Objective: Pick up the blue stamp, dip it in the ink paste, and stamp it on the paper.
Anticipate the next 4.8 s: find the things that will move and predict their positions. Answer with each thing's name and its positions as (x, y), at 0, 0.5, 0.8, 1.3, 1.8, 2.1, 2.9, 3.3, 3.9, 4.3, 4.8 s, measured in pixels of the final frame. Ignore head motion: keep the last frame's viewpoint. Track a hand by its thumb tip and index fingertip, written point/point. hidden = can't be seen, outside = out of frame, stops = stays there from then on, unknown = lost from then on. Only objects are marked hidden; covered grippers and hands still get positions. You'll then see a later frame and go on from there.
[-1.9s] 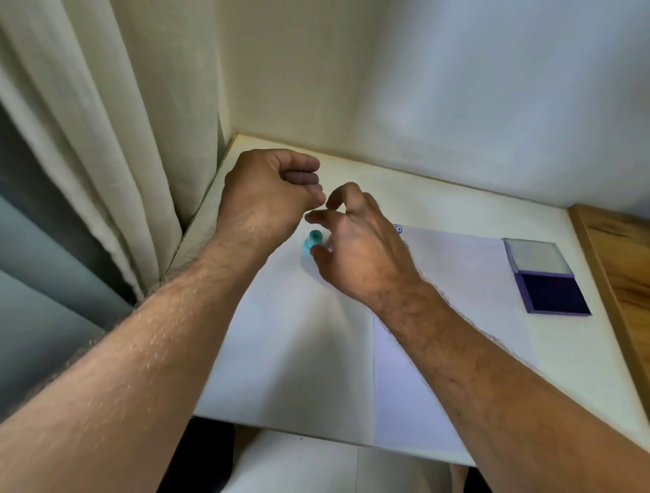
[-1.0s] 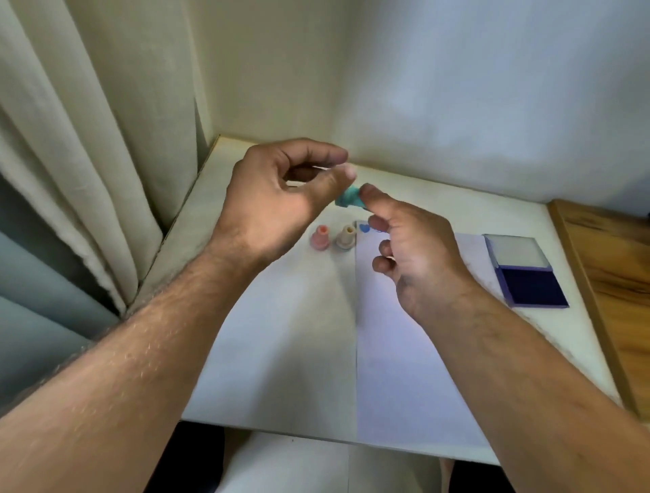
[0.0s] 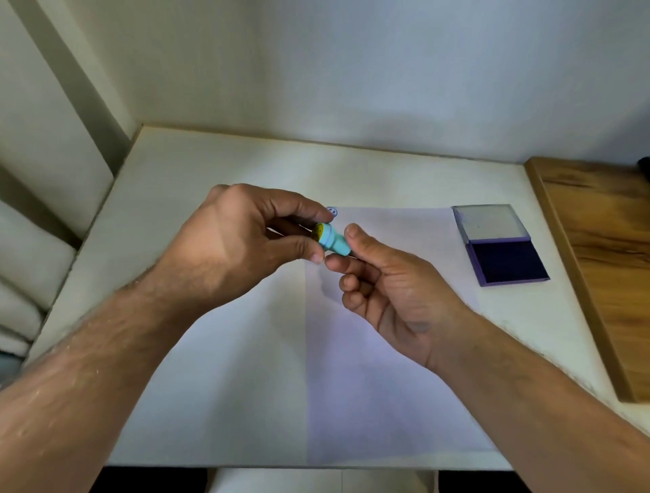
blue stamp: (336, 242) (357, 235) (351, 232) (335, 235) (335, 234) (332, 242) (480, 233) (508, 260) (506, 261) (504, 260) (503, 244)
round blue stamp cap: (322, 234) (319, 195) (240, 197) (227, 247) (236, 254) (238, 256) stops
left hand: (325, 254)/(334, 219) (329, 216)/(332, 168) (265, 206)/(243, 196) (237, 251)/(238, 220) (244, 257)/(243, 222) (245, 263)/(241, 225) (402, 264)/(394, 229) (415, 279)/(408, 245) (390, 280)/(391, 244) (362, 272)/(357, 233) (347, 266)/(351, 242)
right hand: (344, 229)/(327, 248) (370, 244)/(351, 235) (361, 242)/(346, 231) (338, 255)/(330, 233) (339, 252)/(328, 233) (335, 264)/(325, 240) (490, 225)/(486, 211) (514, 249)/(516, 235) (513, 256)/(515, 257) (509, 251)/(513, 239) (503, 236)/(508, 221)

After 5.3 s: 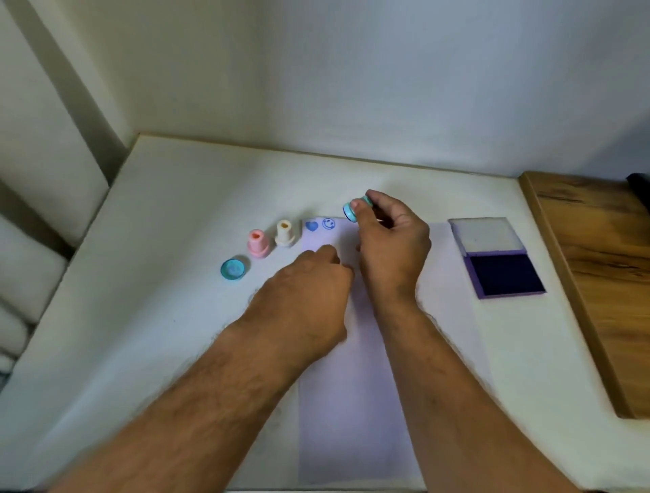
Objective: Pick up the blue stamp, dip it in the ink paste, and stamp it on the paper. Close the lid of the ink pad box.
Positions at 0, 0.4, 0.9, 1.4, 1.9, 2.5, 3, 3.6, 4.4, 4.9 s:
blue stamp: (354, 208) (353, 214) (348, 215) (348, 215) (348, 215) (393, 242) (332, 256) (288, 275) (305, 258) (307, 254)
round blue stamp cap: (234, 268) (234, 268) (234, 268) (234, 268) (234, 268) (234, 268) (234, 268) (225, 274) (261, 259) (290, 247)
left hand: (343, 311)/(353, 265) (340, 303)/(353, 268) (338, 313)/(349, 275) (331, 324)/(346, 271) (335, 330)/(347, 268) (361, 293)/(355, 243) (250, 258)/(228, 233) (242, 277)/(234, 258) (289, 238)/(271, 244) (296, 264)/(302, 235)
right hand: (360, 201)/(368, 193) (350, 209)/(360, 198) (340, 217)/(351, 204) (337, 216)/(348, 207) (334, 224)/(347, 210) (396, 244)/(399, 237) (335, 270)/(337, 257) (291, 293)/(285, 271) (303, 279)/(302, 254) (307, 270)/(312, 244)

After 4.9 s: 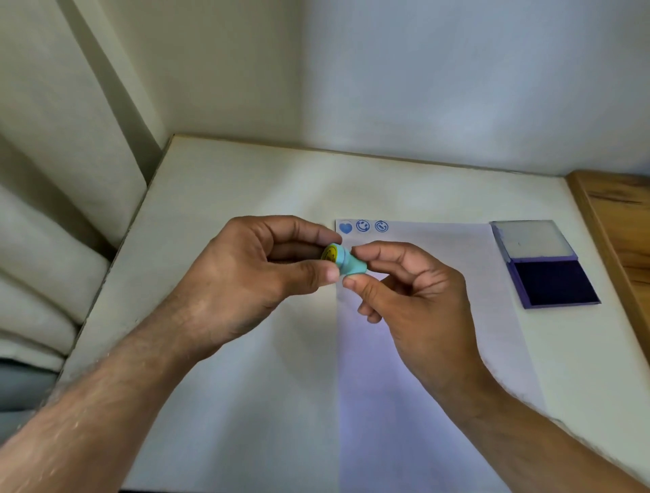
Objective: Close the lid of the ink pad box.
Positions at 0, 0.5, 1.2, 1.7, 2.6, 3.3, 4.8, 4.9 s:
blue stamp: (350, 263) (354, 271) (331, 279) (284, 237) (261, 257) stops
round blue stamp cap: (332, 255) (342, 260) (315, 278) (266, 240) (263, 262) stops
purple ink pad box with hinged lid: (543, 262) (543, 262) (543, 262) (543, 262) (543, 262) (543, 262) (568, 261) (573, 266)
left hand: (342, 274)/(345, 243) (352, 283)/(355, 245) (322, 294)/(339, 269) (306, 246)/(291, 228) (279, 276)/(240, 221) (504, 299)/(475, 285) (556, 238)/(548, 224) (569, 256)/(556, 240)
right hand: (348, 278)/(355, 252) (351, 293)/(342, 273) (339, 284)/(346, 272) (360, 272)/(357, 261) (367, 271)/(365, 259) (509, 292)/(558, 257) (526, 300)/(635, 252) (526, 299)/(646, 251)

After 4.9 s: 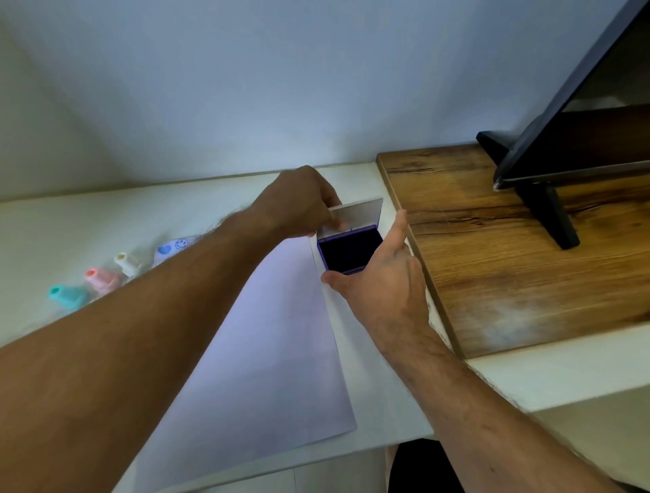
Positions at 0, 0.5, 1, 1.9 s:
purple ink pad box with hinged lid: (350, 235) (361, 248) (356, 248) (350, 252)
left hand: (344, 227)/(339, 216) (356, 264)/(355, 240) (351, 264)/(343, 243) (328, 261)/(338, 221)
right hand: (322, 273)/(402, 209) (315, 275)/(392, 216) (319, 284)/(363, 242) (378, 255)/(374, 227)

